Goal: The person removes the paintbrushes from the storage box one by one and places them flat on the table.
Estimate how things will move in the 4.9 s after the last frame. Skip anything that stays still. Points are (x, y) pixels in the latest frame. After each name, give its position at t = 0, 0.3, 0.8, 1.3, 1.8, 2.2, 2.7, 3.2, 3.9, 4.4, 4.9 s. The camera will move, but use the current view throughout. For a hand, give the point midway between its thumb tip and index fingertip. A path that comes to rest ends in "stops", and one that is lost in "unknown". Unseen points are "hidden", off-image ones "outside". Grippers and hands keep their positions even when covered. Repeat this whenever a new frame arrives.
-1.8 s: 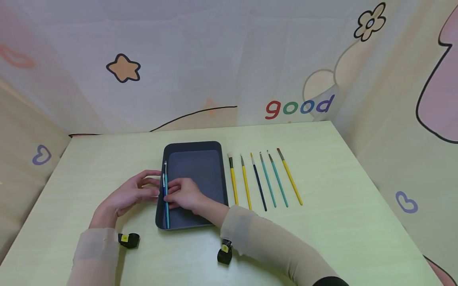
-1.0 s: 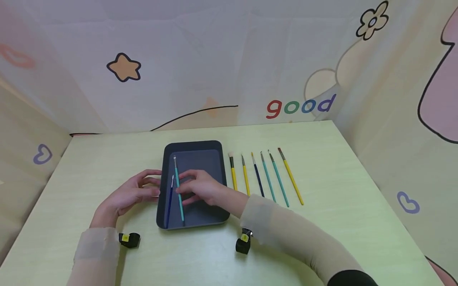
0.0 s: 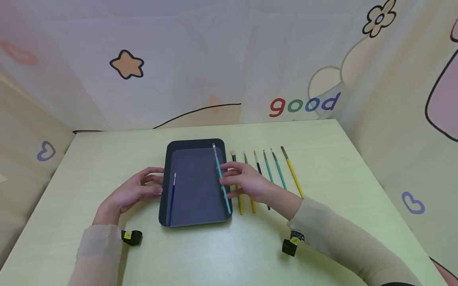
teal paintbrush: (222, 179) (238, 177) (259, 175) (274, 173) (292, 171) (302, 170) (304, 172) (305, 173) (301, 174) stops
right hand: (223, 172) (237, 171) (256, 169) (271, 168) (288, 165) (296, 165) (299, 168) (300, 169) (293, 164) (277, 162) (244, 167)

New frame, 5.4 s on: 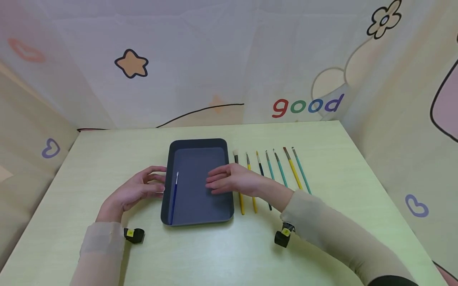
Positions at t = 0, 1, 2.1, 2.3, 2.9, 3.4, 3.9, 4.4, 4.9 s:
short dark blue paintbrush: (175, 198) (175, 198) (171, 198) (171, 198) (169, 194) (173, 188) (184, 186) (200, 178) (215, 170)
left hand: (173, 176) (173, 176) (173, 176) (173, 176) (174, 176) (173, 173) (174, 174) (171, 174) (164, 175)
right hand: (214, 177) (184, 188) (179, 189) (178, 191) (175, 187) (178, 183) (188, 180) (203, 172) (217, 166)

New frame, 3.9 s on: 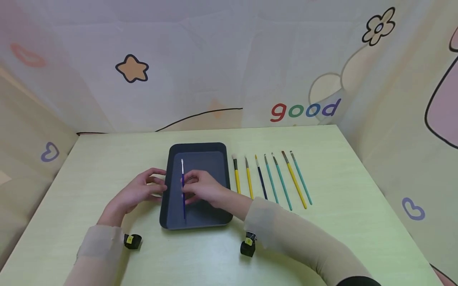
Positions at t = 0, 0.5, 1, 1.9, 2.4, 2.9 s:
short dark blue paintbrush: (183, 189) (199, 181) (214, 174) (221, 179) (223, 181) (224, 182)
dark gray storage tray: (197, 185) (194, 186) (188, 186) (183, 186) stops
left hand: (173, 178) (170, 178) (163, 178) (160, 178) stops
right hand: (187, 183) (202, 176) (217, 169) (224, 174) (226, 174) (228, 173)

